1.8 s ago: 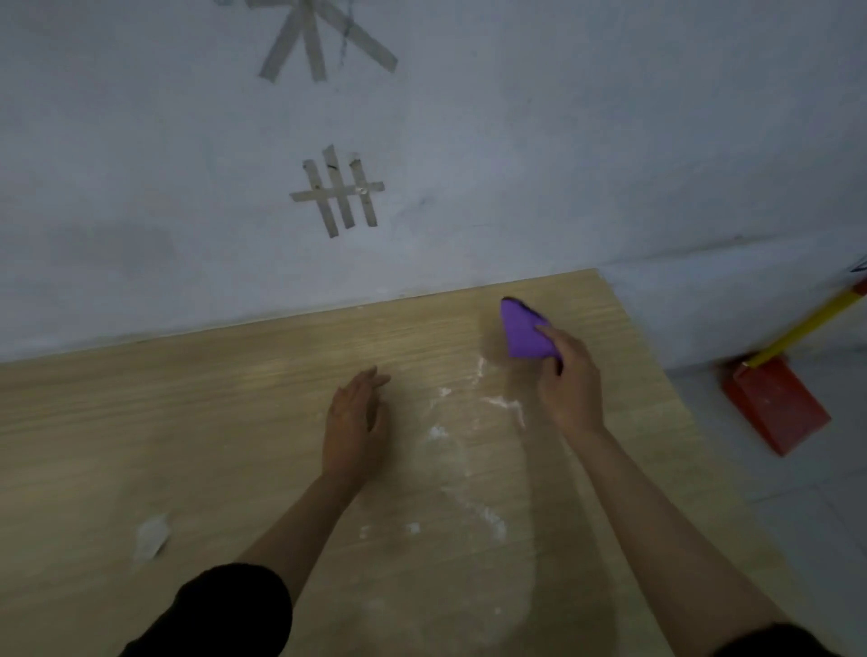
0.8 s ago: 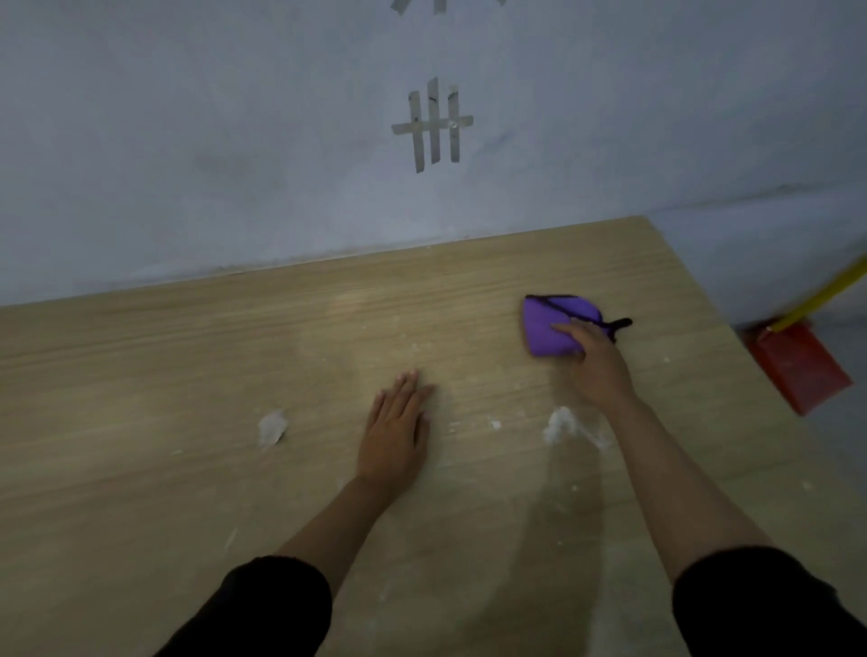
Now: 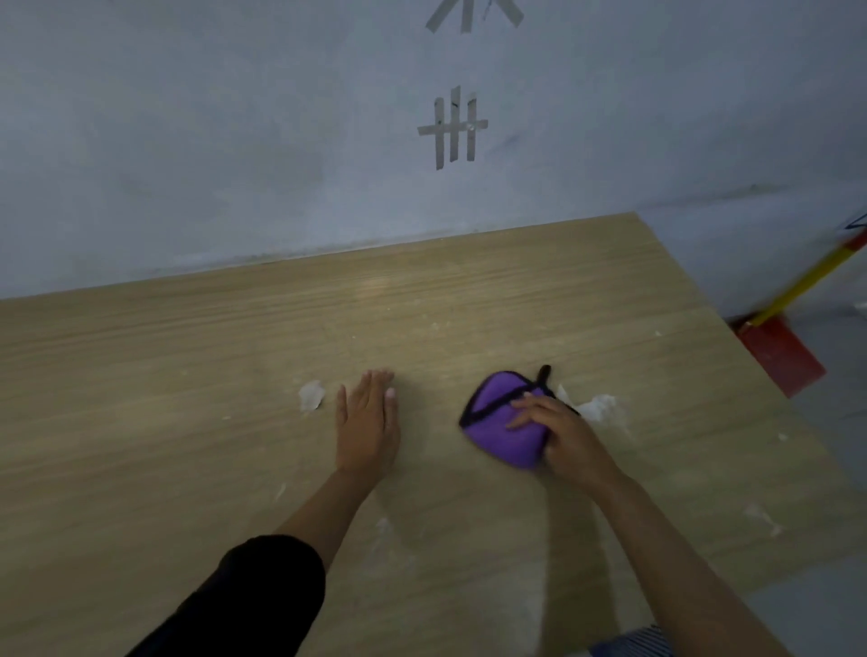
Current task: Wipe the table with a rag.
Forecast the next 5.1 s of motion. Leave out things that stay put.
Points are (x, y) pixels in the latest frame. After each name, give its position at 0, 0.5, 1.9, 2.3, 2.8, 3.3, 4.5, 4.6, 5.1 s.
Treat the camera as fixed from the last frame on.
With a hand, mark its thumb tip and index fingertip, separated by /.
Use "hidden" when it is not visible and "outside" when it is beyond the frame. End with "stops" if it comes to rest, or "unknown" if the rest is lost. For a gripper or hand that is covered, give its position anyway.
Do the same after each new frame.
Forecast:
purple rag with black trim: (509, 419) (375, 447) (418, 601) (555, 517) (464, 457) (500, 360) (771, 562) (795, 582) (847, 569)
left hand: (390, 392)/(388, 369) (321, 428)/(324, 408) outside/(280, 611) (498, 631)/(503, 590) (503, 499)/(456, 452) (529, 382)/(508, 347) (802, 612)/(776, 556) (829, 632)/(807, 576) (814, 574)/(814, 533)
right hand: (551, 448)/(507, 431) (406, 472)/(368, 461) (423, 643)/(405, 588) (563, 560)/(554, 511) (621, 561)/(622, 526) (754, 582)/(754, 545) outside/(859, 569) outside outside

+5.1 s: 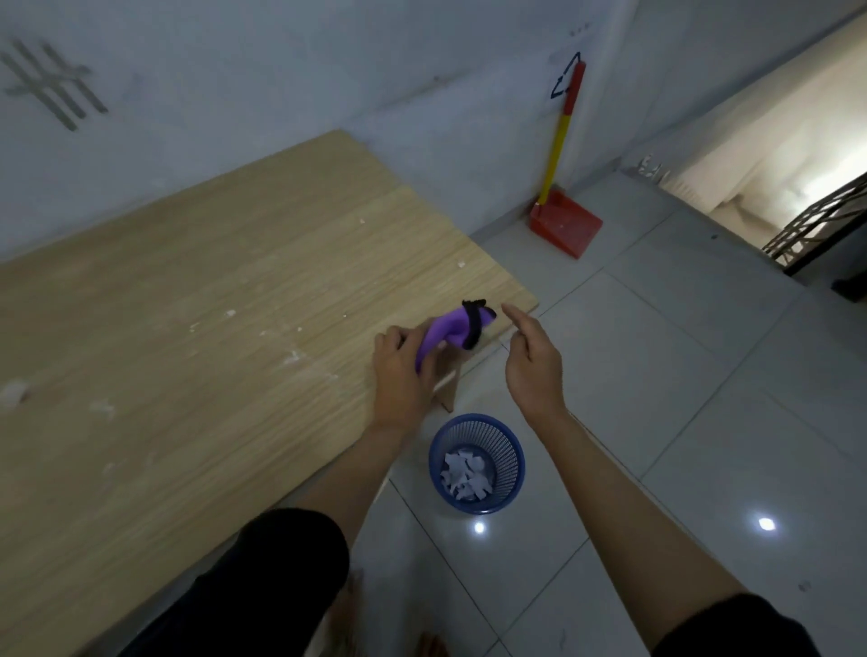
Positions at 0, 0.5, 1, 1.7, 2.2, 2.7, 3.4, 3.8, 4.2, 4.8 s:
purple rag with black trim: (454, 329) (262, 389) (294, 361) (309, 303) (457, 337) (313, 362) (207, 407) (358, 344) (168, 374) (317, 193)
left hand: (433, 342)/(431, 314) (236, 393)/(258, 386) (231, 377)/(243, 359) (239, 356)/(254, 335) (223, 359)/(244, 341) (202, 378)/(220, 352) (135, 388)/(155, 365) (134, 386)/(144, 359) (81, 339)/(92, 328) (151, 268)/(145, 257)
right hand: (516, 332)/(503, 304) (228, 381)/(229, 352) (254, 373)/(284, 338) (296, 315)/(315, 285) (433, 341)/(468, 327) (289, 381)/(314, 348) (182, 437)/(196, 398) (335, 346)/(355, 327) (135, 415)/(136, 385) (295, 202)/(311, 198)

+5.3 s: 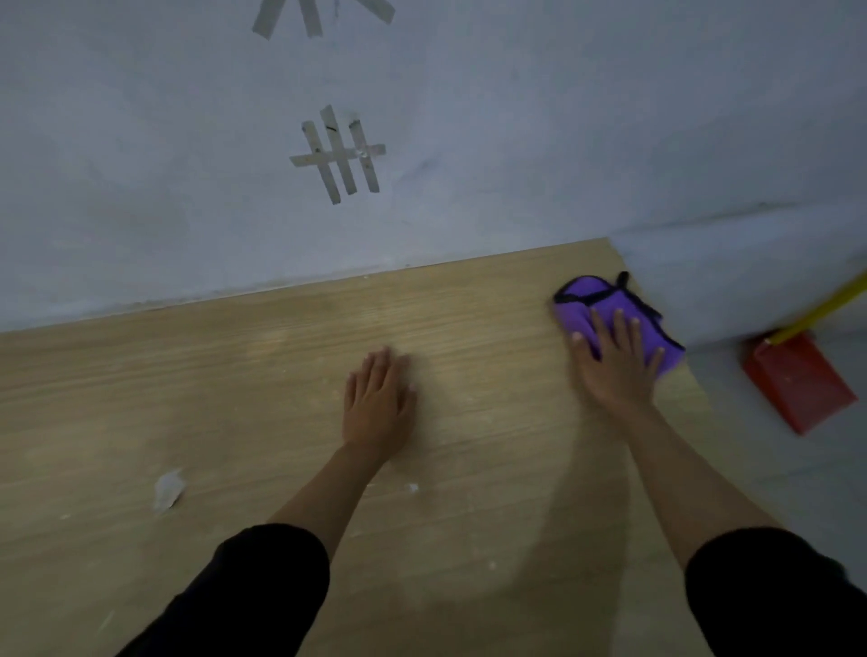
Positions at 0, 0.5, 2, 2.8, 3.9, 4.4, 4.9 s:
purple rag with black trim: (616, 325) (705, 455) outside outside outside outside outside
left hand: (413, 383)/(400, 352) (479, 448)/(475, 407) outside outside outside outside outside
right hand: (578, 339)/(596, 313) (651, 456)/(680, 427) outside outside/(85, 655) outside outside outside

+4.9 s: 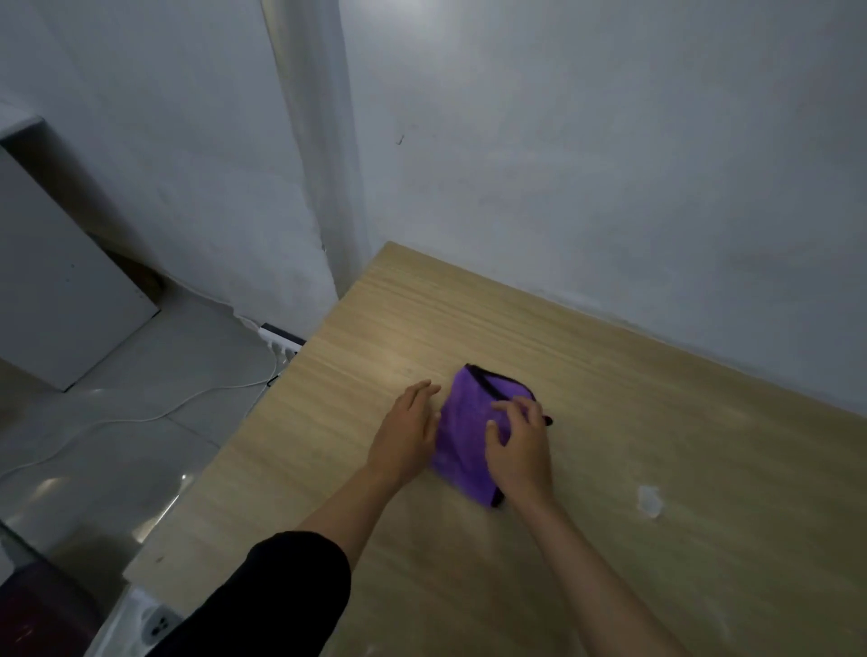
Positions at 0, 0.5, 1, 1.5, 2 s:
purple rag with black trim: (481, 431) (489, 430) (486, 392) (430, 280) (422, 284)
left hand: (435, 413)/(436, 387) (466, 402)/(449, 390) (461, 376)/(447, 377) (401, 269)/(410, 245) (398, 295)/(406, 278)
right hand: (491, 420)/(494, 403) (518, 405)/(518, 394) (510, 376)/(524, 382) (464, 263)/(461, 286) (450, 307)/(446, 298)

